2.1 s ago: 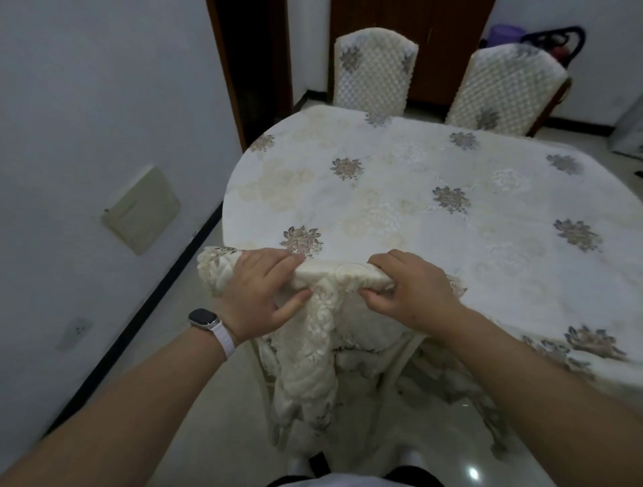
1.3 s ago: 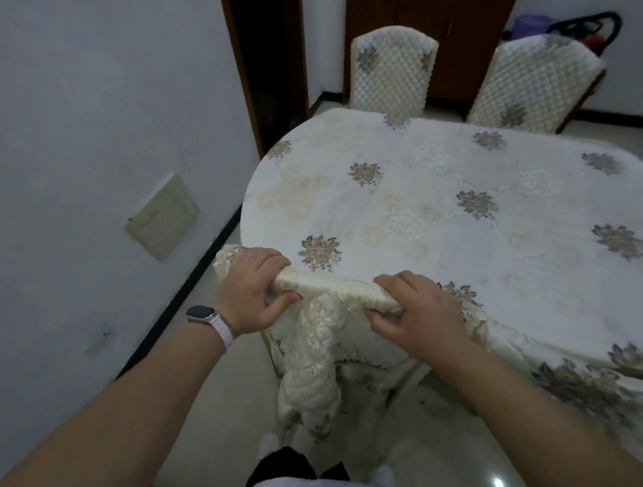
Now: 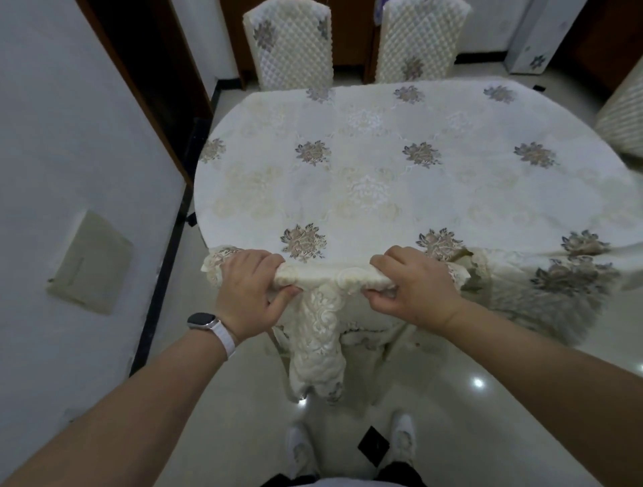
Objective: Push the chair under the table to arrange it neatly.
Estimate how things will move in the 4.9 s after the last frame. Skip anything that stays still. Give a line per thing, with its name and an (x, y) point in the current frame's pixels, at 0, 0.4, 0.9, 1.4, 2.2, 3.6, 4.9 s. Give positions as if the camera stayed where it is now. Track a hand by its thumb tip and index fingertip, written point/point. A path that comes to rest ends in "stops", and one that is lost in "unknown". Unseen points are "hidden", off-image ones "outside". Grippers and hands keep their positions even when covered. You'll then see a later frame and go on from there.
dining chair with cream quilted cover: (332, 306) (322, 322) (327, 329) (329, 314) (336, 311) (313, 312) (313, 312)
left hand: (295, 281)/(279, 266) (282, 296)/(265, 279) (288, 319)/(278, 302) (297, 297)/(287, 283) (317, 306)/(311, 286) (577, 282)/(565, 260) (566, 276)/(538, 261)
right hand: (367, 287)/(376, 269) (356, 305)/(363, 286) (360, 324)/(368, 304) (364, 298)/(373, 282) (369, 305)/(368, 280) (615, 292)/(613, 268) (612, 272)/(614, 258)

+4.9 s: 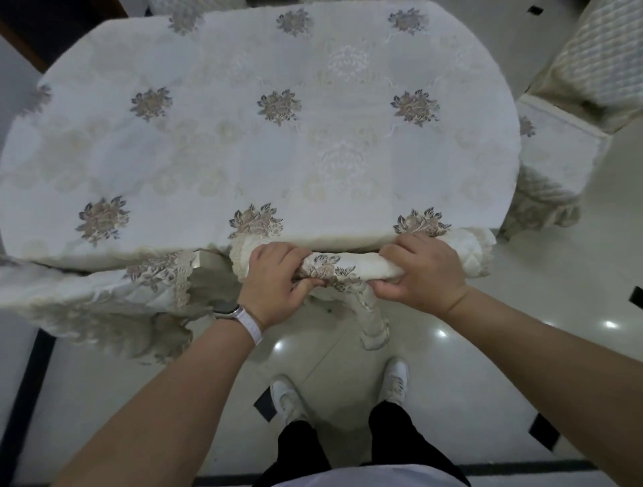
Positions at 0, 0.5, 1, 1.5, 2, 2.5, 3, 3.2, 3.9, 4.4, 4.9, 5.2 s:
dining chair with cream quilted cover: (352, 281) (325, 282) (323, 278) (320, 283) (382, 258) (382, 258) hidden hidden hidden hidden hidden hidden
left hand: (318, 277)/(307, 256) (287, 279)/(277, 258) (283, 278)/(275, 257) (276, 286)/(269, 261) (101, 358)/(97, 333) outside outside outside outside outside outside outside
right hand: (374, 274)/(385, 256) (342, 271)/(356, 256) (337, 269)/(353, 257) (331, 283)/(334, 258) (171, 329)/(181, 294) outside outside outside outside outside outside outside

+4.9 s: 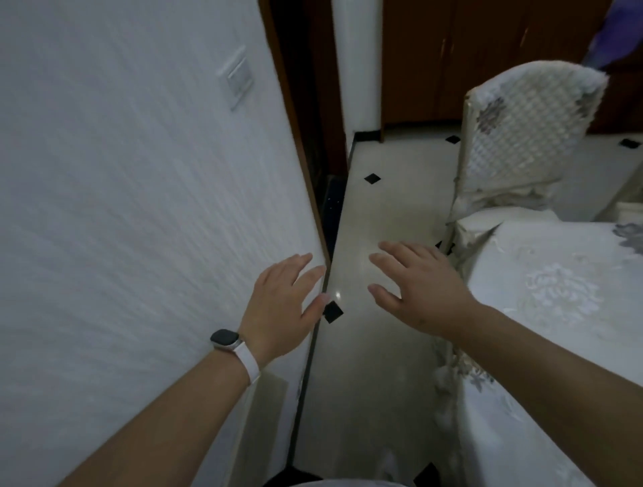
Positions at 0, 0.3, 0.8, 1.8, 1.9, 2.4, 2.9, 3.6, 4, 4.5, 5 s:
left hand: (324, 294)/(318, 269) (348, 233)/(346, 215) (377, 154)/(381, 145) (419, 69)/(421, 64) (420, 65)/(422, 60) (430, 38)/(435, 34) (450, 28)/(455, 26) outside (581, 5)/(594, 5) (572, 16)/(583, 22) (554, 37)/(564, 44)
right hand: (375, 285)/(378, 259) (391, 239)/(398, 223) (401, 155)/(415, 148) (440, 69)/(448, 66) (443, 68)/(451, 65) (447, 37)/(457, 34) (464, 26)/(473, 24) (552, 3)/(564, 4) (581, 13)/(595, 18) (551, 23)/(557, 30) (518, 48)/(516, 60)

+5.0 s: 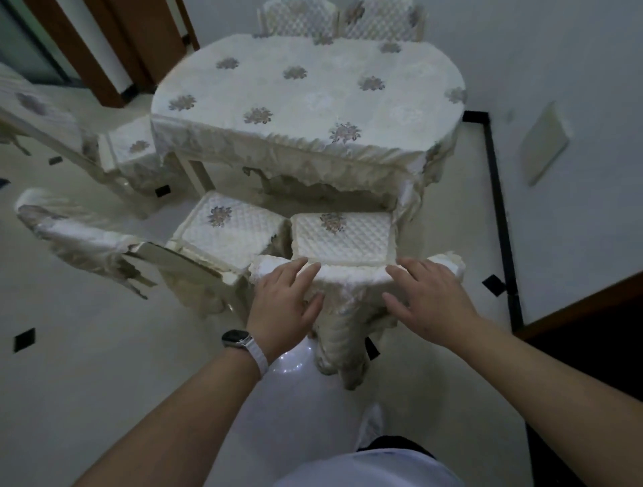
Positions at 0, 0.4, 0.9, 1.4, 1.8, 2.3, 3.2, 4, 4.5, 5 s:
dining chair with cream quilted cover: (352, 296) (354, 300) (354, 294) (339, 238) (329, 203) (331, 182) (334, 134) (341, 142) (347, 145) (70, 120)
left hand: (320, 293)/(314, 269) (338, 284)/(327, 269) (333, 271)/(323, 262) (316, 211)/(310, 206) (310, 174)/(304, 173) (313, 159)/(307, 155) (324, 128)/(321, 128) (329, 135)/(325, 134) (328, 132)/(323, 127) (275, 161)/(269, 154)
right hand: (388, 295)/(395, 273) (389, 288)/(393, 268) (382, 273)/(398, 264) (365, 207)/(380, 208) (353, 181)/(368, 179) (353, 167)/(364, 163) (356, 137)/(365, 135) (361, 148)/(371, 144) (363, 137)/(368, 136) (308, 150)/(309, 142)

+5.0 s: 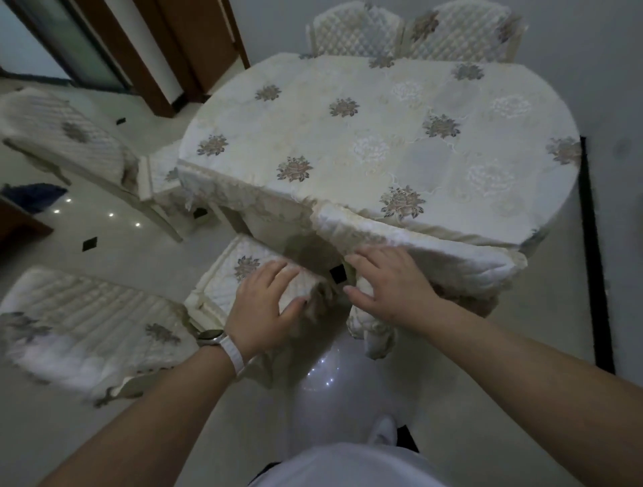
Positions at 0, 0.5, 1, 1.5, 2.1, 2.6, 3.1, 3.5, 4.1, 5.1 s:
dining chair with cream quilted cover: (136, 331) (136, 331) (136, 331) (136, 331) (136, 331) (136, 331) (136, 331) (135, 344) (139, 341) (179, 289)
left hand: (301, 297)/(295, 275) (23, 469)/(17, 434) outside outside outside (9, 270)/(31, 254) outside/(13, 297) outside/(17, 319) (6, 336)/(29, 315) (59, 258)/(78, 246)
right hand: (350, 288)/(353, 263) (80, 420)/(92, 378) outside outside outside/(18, 266) (18, 289)/(48, 271) outside/(27, 331) outside/(39, 351) (15, 357)/(52, 347) (78, 277)/(107, 271)

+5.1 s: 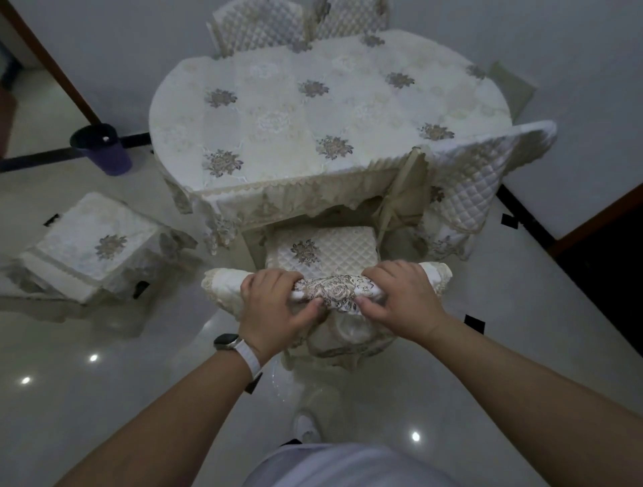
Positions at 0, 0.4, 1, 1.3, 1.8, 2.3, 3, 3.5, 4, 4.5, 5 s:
dining chair with cream quilted cover: (472, 186) (472, 186) (472, 186) (472, 186) (472, 186) (472, 186) (472, 186) (472, 186) (472, 186) (448, 185) (462, 194)
dining chair with cream quilted cover: (334, 301) (326, 270) (328, 235) (346, 222) (343, 209) (340, 204) (344, 191) (344, 191) (333, 189) stops
left hand: (316, 298)/(300, 284) (308, 255)/(295, 244) (315, 208)/(300, 202) (344, 196)/(327, 194) (340, 184)/(322, 184) (334, 183)/(319, 183) (338, 174)/(321, 175) (340, 177)/(324, 178) (403, 160)/(386, 158) (451, 143)/(441, 139) (477, 145)/(468, 139)
right hand: (358, 298)/(366, 279) (345, 258)/(357, 242) (351, 210)/(359, 200) (376, 194)/(380, 185) (370, 181)/(373, 174) (364, 180)/(368, 171) (365, 173)/(369, 165) (366, 174)/(368, 168) (426, 162)/(423, 150) (476, 149)/(478, 141) (496, 142)/(498, 135)

